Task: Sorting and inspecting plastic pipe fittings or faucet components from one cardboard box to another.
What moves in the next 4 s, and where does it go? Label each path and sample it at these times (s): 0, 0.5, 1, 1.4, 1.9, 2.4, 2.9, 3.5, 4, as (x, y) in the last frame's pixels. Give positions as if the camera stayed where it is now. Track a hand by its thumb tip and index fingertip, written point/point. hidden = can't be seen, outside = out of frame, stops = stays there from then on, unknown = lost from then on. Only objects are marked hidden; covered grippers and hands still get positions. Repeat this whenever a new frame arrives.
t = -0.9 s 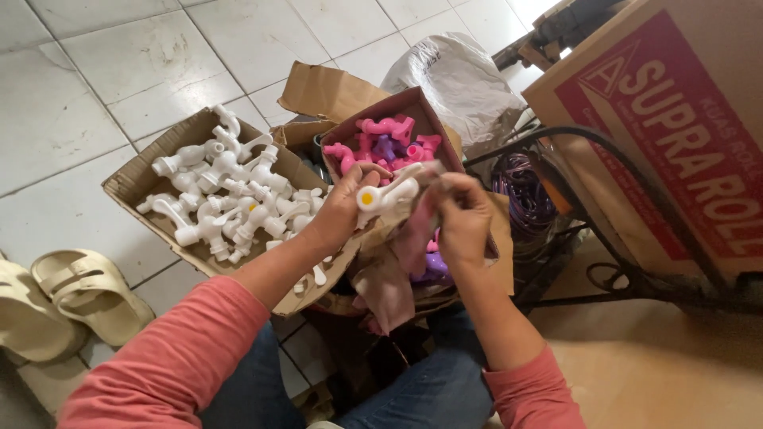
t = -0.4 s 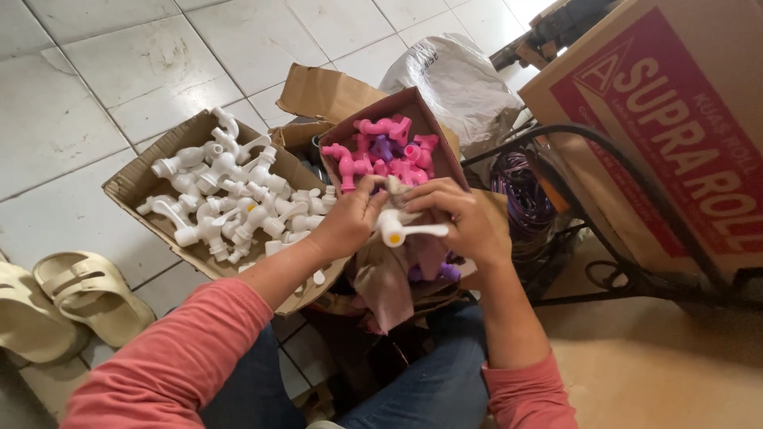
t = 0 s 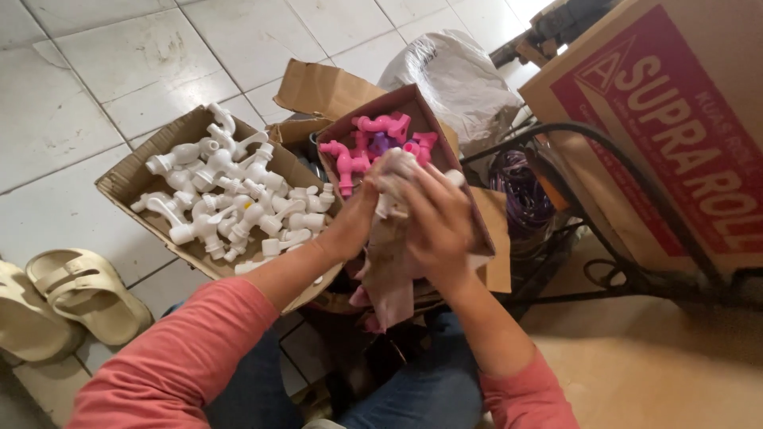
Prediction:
white plastic faucet: (395, 191) (367, 189) (262, 274) (265, 273) (265, 273) (265, 273) (265, 273) hidden hidden
white plastic faucet: hidden hidden hidden hidden (345, 204) (349, 184) (357, 196) (374, 207) (370, 210)
left hand: (366, 172)/(397, 157) (365, 179)/(367, 176) (268, 259)/(249, 257) (261, 231)/(246, 222) (338, 234)/(325, 240) (353, 213)/(348, 206) (362, 230)/(361, 221) (364, 230)/(357, 223) (381, 238)/(357, 231)
right hand: (409, 208)/(404, 187) (390, 236)/(360, 214) (397, 235)/(363, 231) (384, 242)/(352, 236) (384, 218)/(366, 207) (368, 242)/(355, 231) (407, 214)/(401, 193) (403, 210)/(388, 193) (414, 234)/(386, 222)

